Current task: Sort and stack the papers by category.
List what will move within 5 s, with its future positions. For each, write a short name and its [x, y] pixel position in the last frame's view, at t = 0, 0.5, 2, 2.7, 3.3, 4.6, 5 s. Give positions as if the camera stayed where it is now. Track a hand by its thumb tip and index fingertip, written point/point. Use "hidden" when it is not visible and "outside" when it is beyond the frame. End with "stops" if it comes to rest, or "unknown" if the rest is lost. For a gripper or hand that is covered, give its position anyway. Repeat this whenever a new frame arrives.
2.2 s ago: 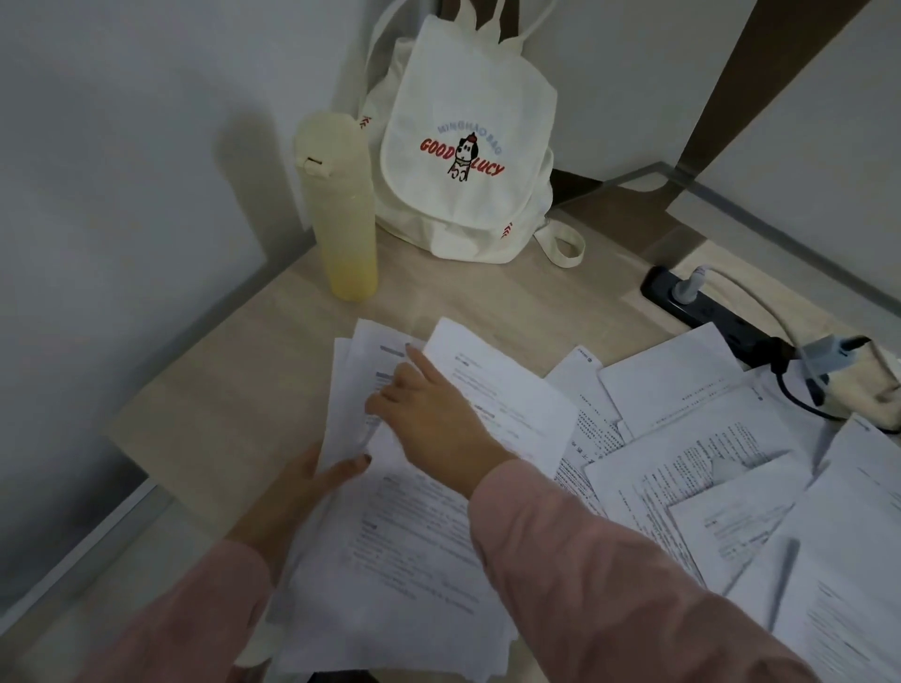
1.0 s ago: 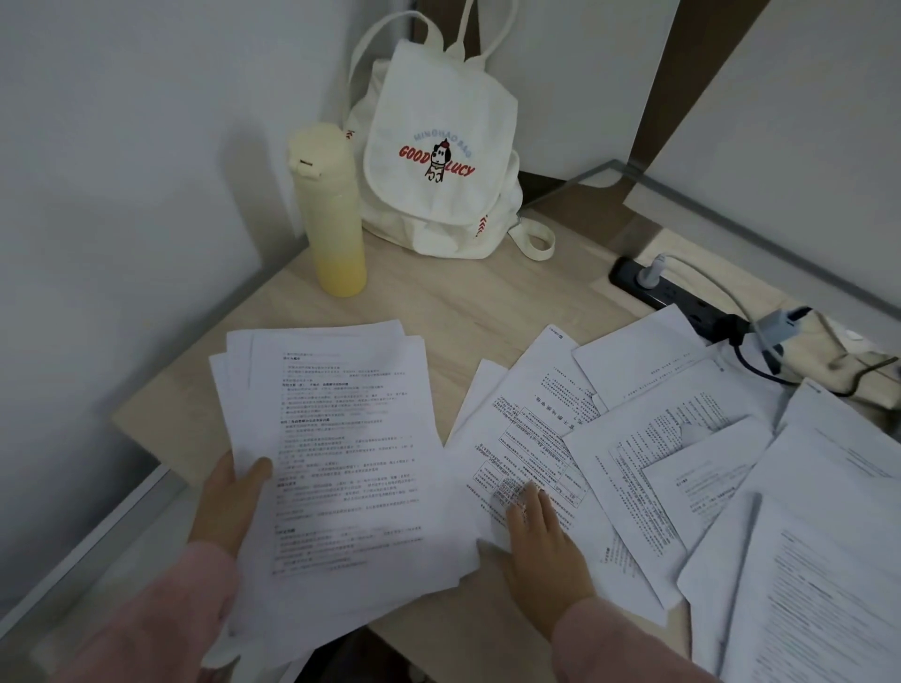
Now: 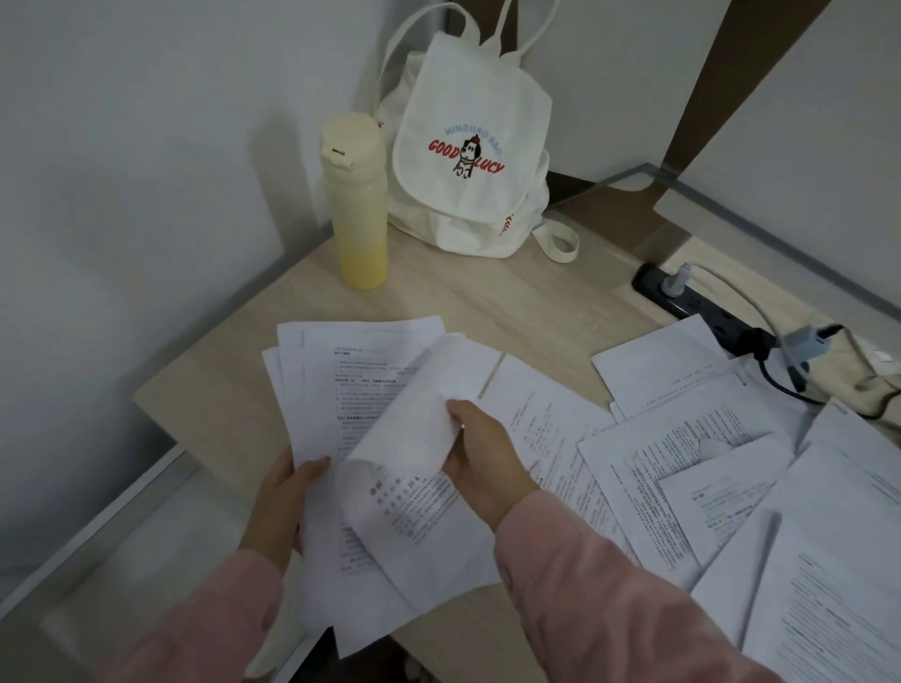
stack of printed papers: [352, 451] [380, 523] [345, 460] [410, 458] [458, 421] [543, 448] [615, 438]
printed paper sheet: [415, 458] [395, 437] [344, 438] hidden hidden hidden hidden
printed paper sheet: [549, 437] [549, 437] [553, 425] [412, 451] hidden hidden hidden
left hand: [325, 454]/[329, 433] [308, 423]/[333, 429] [273, 449]/[266, 424] [340, 428]/[357, 432] [389, 438]/[390, 396] [480, 416]/[468, 414] [535, 427]/[554, 407]
right hand: [442, 402]/[429, 400] [451, 396]/[432, 399] [557, 488]/[557, 484] [369, 438]/[351, 429] [527, 437]/[535, 406] [606, 462]/[598, 457] [675, 492]/[677, 480]

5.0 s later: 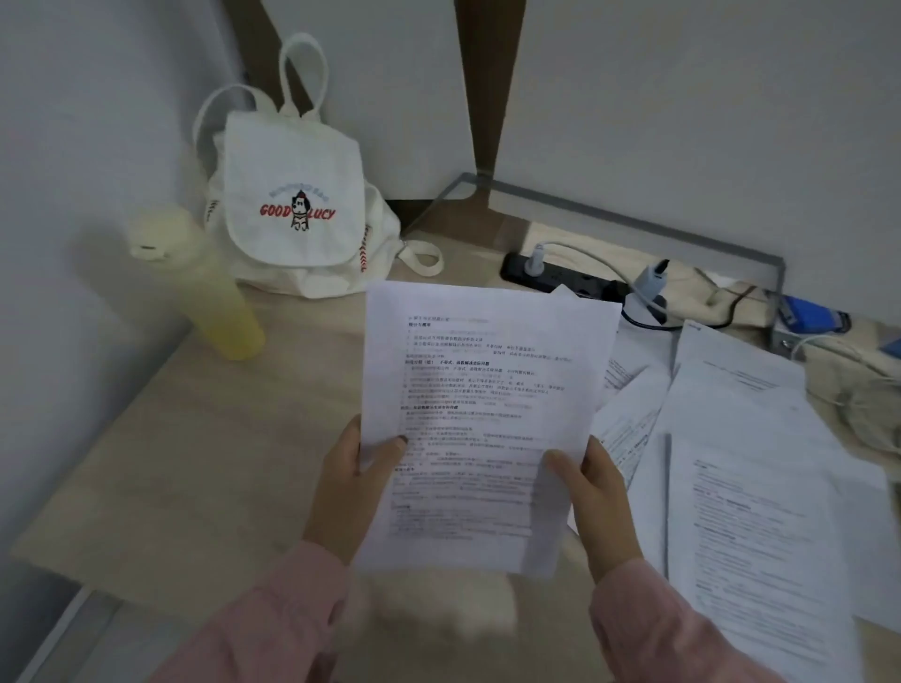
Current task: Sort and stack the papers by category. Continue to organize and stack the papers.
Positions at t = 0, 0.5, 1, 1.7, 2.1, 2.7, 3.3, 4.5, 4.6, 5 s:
stack of printed papers: [476, 423] [696, 555] [723, 588] [709, 549] [522, 503] [365, 465] [330, 458] stops
stack of printed papers: hidden hidden hidden hidden hidden hidden hidden [642, 472] [617, 487] [593, 550]
printed paper sheet: hidden hidden hidden hidden [737, 514] [737, 514] [737, 514] [717, 468] [738, 487] [639, 487]
left hand: [404, 438]/[411, 414] [659, 506]/[675, 505] [718, 554]/[685, 517] [702, 498]/[702, 488] [489, 456]/[484, 442] [385, 503]/[336, 446] [440, 465]/[438, 434] [593, 457]/[602, 455] [567, 455]/[576, 452] [518, 466]/[522, 467]
right hand: [548, 451]/[543, 440] [795, 573]/[794, 575] [833, 608]/[837, 591] [833, 554]/[820, 552] [622, 529]/[607, 497] [412, 508]/[404, 477] [623, 508]/[613, 491] [787, 493]/[765, 480] [842, 467]/[804, 447] [782, 528]/[752, 521]

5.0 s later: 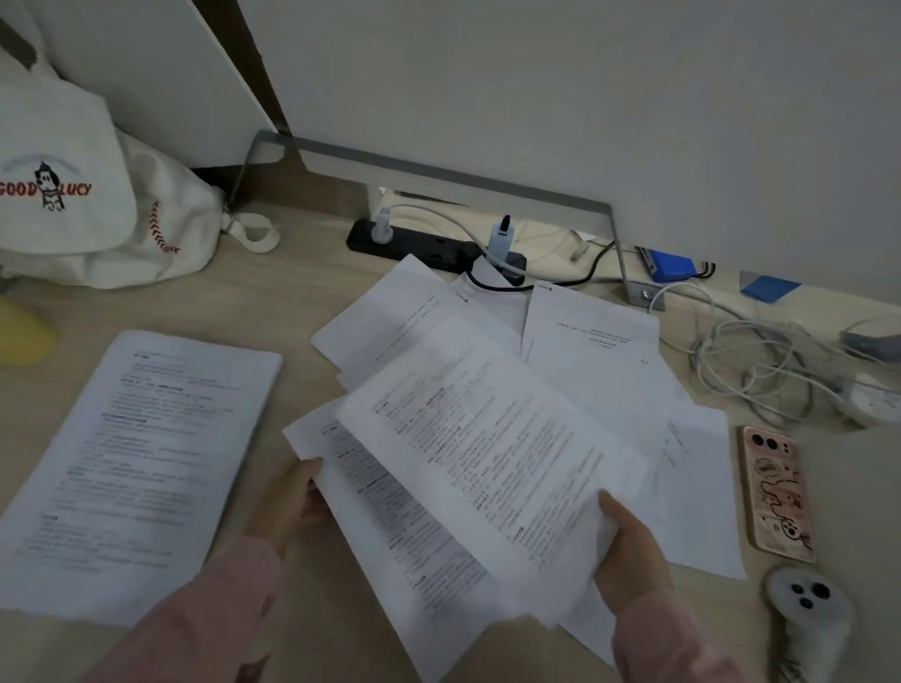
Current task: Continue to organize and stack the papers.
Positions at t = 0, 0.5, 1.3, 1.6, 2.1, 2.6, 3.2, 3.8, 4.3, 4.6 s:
stack of printed papers: [408, 535] [408, 505] [441, 483] [411, 499] [411, 495] [416, 502] [395, 543] [369, 490] [425, 516] [418, 515]
printed paper sheet: [490, 458] [466, 483] [445, 475] [416, 491] [412, 491] [416, 495] [395, 557] [368, 475] hidden hidden
printed paper sheet: [612, 401] [612, 401] [612, 401] [615, 490] [594, 469] [573, 376] [442, 457] [470, 549] [446, 534] [431, 521]
printed paper sheet: hidden hidden hidden hidden hidden [565, 516] [565, 516] [565, 516] [565, 516] [561, 480]
left hand: [325, 456]/[338, 456] [382, 488]/[378, 479] [402, 489]/[399, 475] [359, 512]/[371, 508] [356, 522]/[366, 521] [366, 498]/[366, 499] [371, 518]/[371, 518] [320, 514]/[333, 517] [381, 518]/[375, 499] [353, 513]/[351, 495]
right hand: [591, 491]/[576, 484] [533, 560]/[529, 559] [572, 531]/[575, 500] [611, 510]/[625, 512] [602, 503]/[637, 505] [606, 426]/[589, 392] [462, 546]/[436, 516] [571, 490]/[536, 491] [506, 430]/[478, 398] [597, 473]/[617, 452]

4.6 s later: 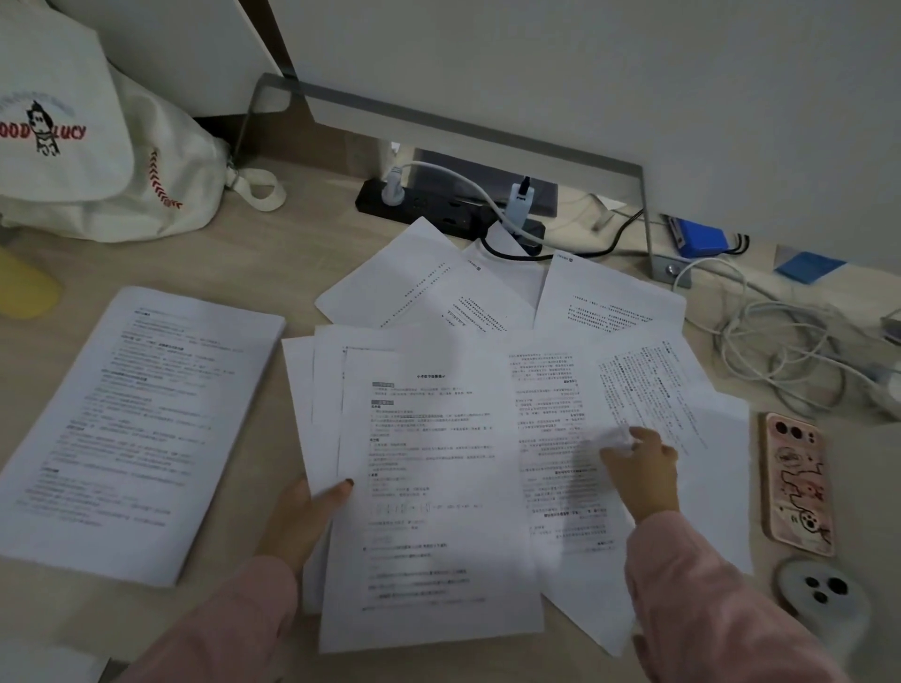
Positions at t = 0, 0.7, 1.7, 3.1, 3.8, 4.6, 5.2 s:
stack of printed papers: [420, 486] [388, 439] [365, 474] [397, 445] [409, 444] [429, 474] [425, 376]
printed paper sheet: [429, 493] [409, 447] hidden hidden hidden hidden hidden
printed paper sheet: [570, 458] [650, 329] [460, 408] [406, 436] [409, 443] hidden hidden
printed paper sheet: [655, 397] [655, 397] [655, 397] [608, 412] [649, 372] [422, 484] [382, 382]
left hand: [354, 480]/[353, 462] [330, 458]/[323, 449] [321, 432]/[356, 439] [367, 469]/[366, 457] [357, 471]/[359, 451] [360, 441]/[345, 434] [349, 393]/[351, 355]
right hand: [607, 454]/[630, 432] [705, 373]/[688, 379] [460, 476]/[441, 480] [641, 475]/[646, 481] [689, 420]/[679, 449] [519, 436]/[513, 424] [516, 404]/[519, 402]

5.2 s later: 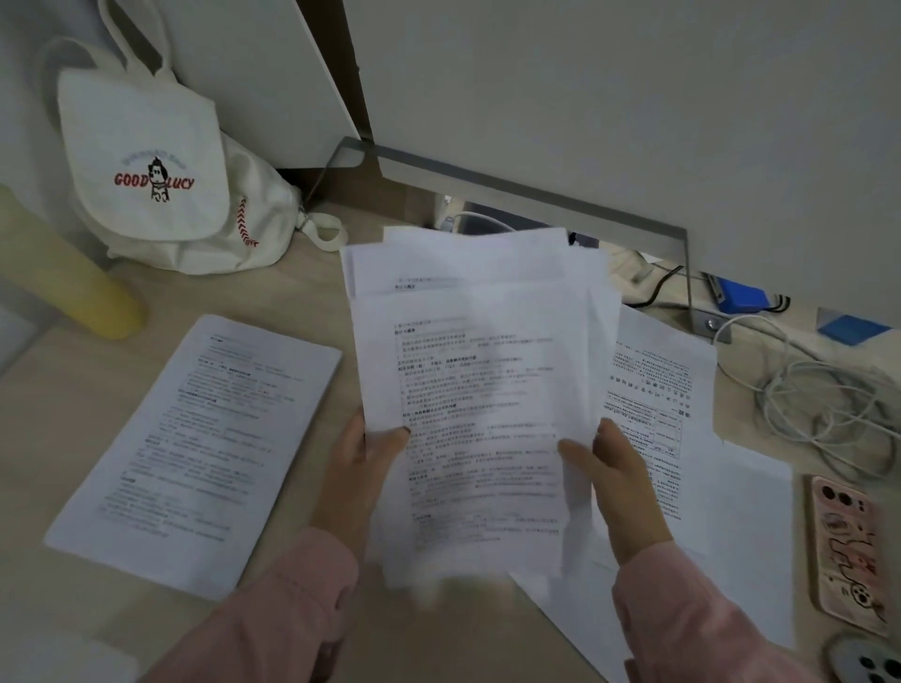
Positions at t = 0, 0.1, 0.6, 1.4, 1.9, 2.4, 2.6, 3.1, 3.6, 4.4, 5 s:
stack of printed papers: [479, 415] [493, 359] [531, 387] [393, 438] [213, 447] [221, 454] [198, 444] stops
printed paper sheet: [476, 430] [489, 379] hidden hidden hidden hidden hidden hidden hidden hidden hidden
printed paper sheet: [513, 407] [513, 407] [513, 407] [513, 407] [513, 407] [513, 407] [513, 407] [481, 417] [484, 421] [443, 470] [439, 547]
printed paper sheet with table: [655, 408] [655, 408] [655, 408] [655, 408] [655, 408] [655, 408] [655, 408] [655, 408] [600, 359] [491, 351] [319, 443]
left hand: [411, 428]/[416, 393] [410, 398]/[417, 369] [452, 408]/[443, 369] [305, 403]/[310, 391] [119, 417]/[138, 403] [140, 429]/[139, 396] [186, 411]/[187, 374] [402, 428]/[375, 381] [414, 445]/[392, 421] [351, 433]/[370, 424] [387, 475]/[388, 446]
right hand: [563, 449]/[565, 446] [579, 420]/[575, 396] [604, 424]/[603, 393] [472, 455]/[466, 462] [280, 445]/[268, 452] [298, 443]/[286, 454] [412, 432]/[412, 423] [531, 483]/[567, 447] [566, 467]/[571, 452] [584, 469]/[572, 461] [396, 447]/[392, 404]

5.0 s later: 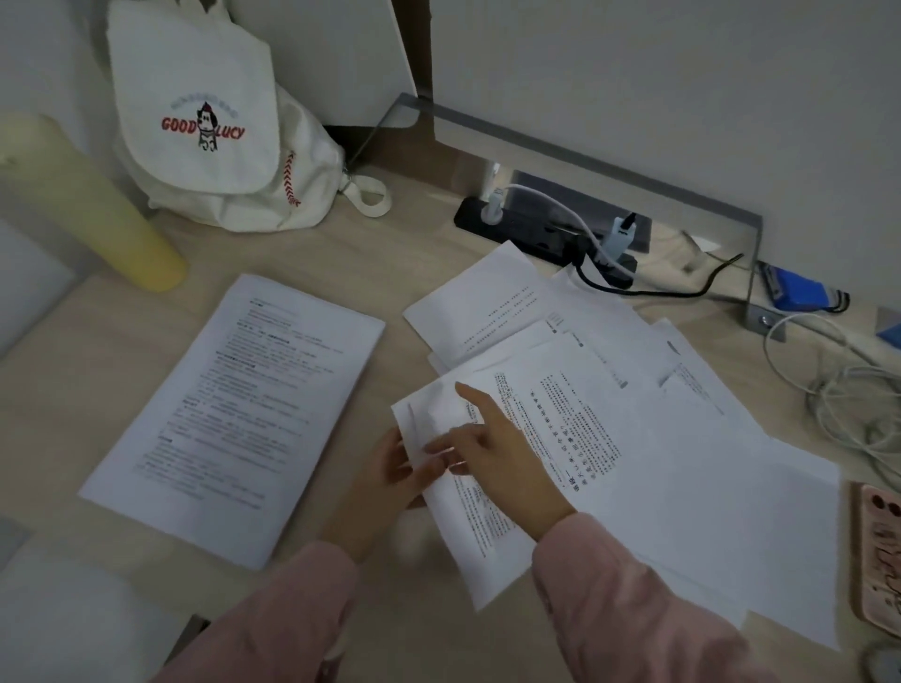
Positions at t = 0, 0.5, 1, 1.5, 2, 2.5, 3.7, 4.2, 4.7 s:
printed paper sheet with table: [549, 423] [459, 445] [496, 421] [470, 490] [467, 504] [469, 506] [477, 570] [481, 549] [453, 552]
printed paper sheet: [746, 514] [746, 514] [746, 514] [746, 514] [756, 519] [768, 608] [522, 459] [548, 431] [538, 463]
left hand: [442, 454]/[443, 423] [427, 377]/[437, 375] [436, 373]/[383, 323] [428, 461]/[441, 450] [410, 494]/[427, 488] [412, 496]/[428, 489] [411, 490]/[417, 484] [409, 489]/[422, 493] [418, 492]/[426, 486]
right hand: [452, 425]/[448, 382] [509, 397]/[518, 338] [595, 403]/[578, 381] [642, 543]/[663, 474] [681, 604]/[677, 569] [701, 513]/[696, 513] [646, 468]/[637, 463] [648, 479]/[638, 477] [532, 581]/[526, 596]

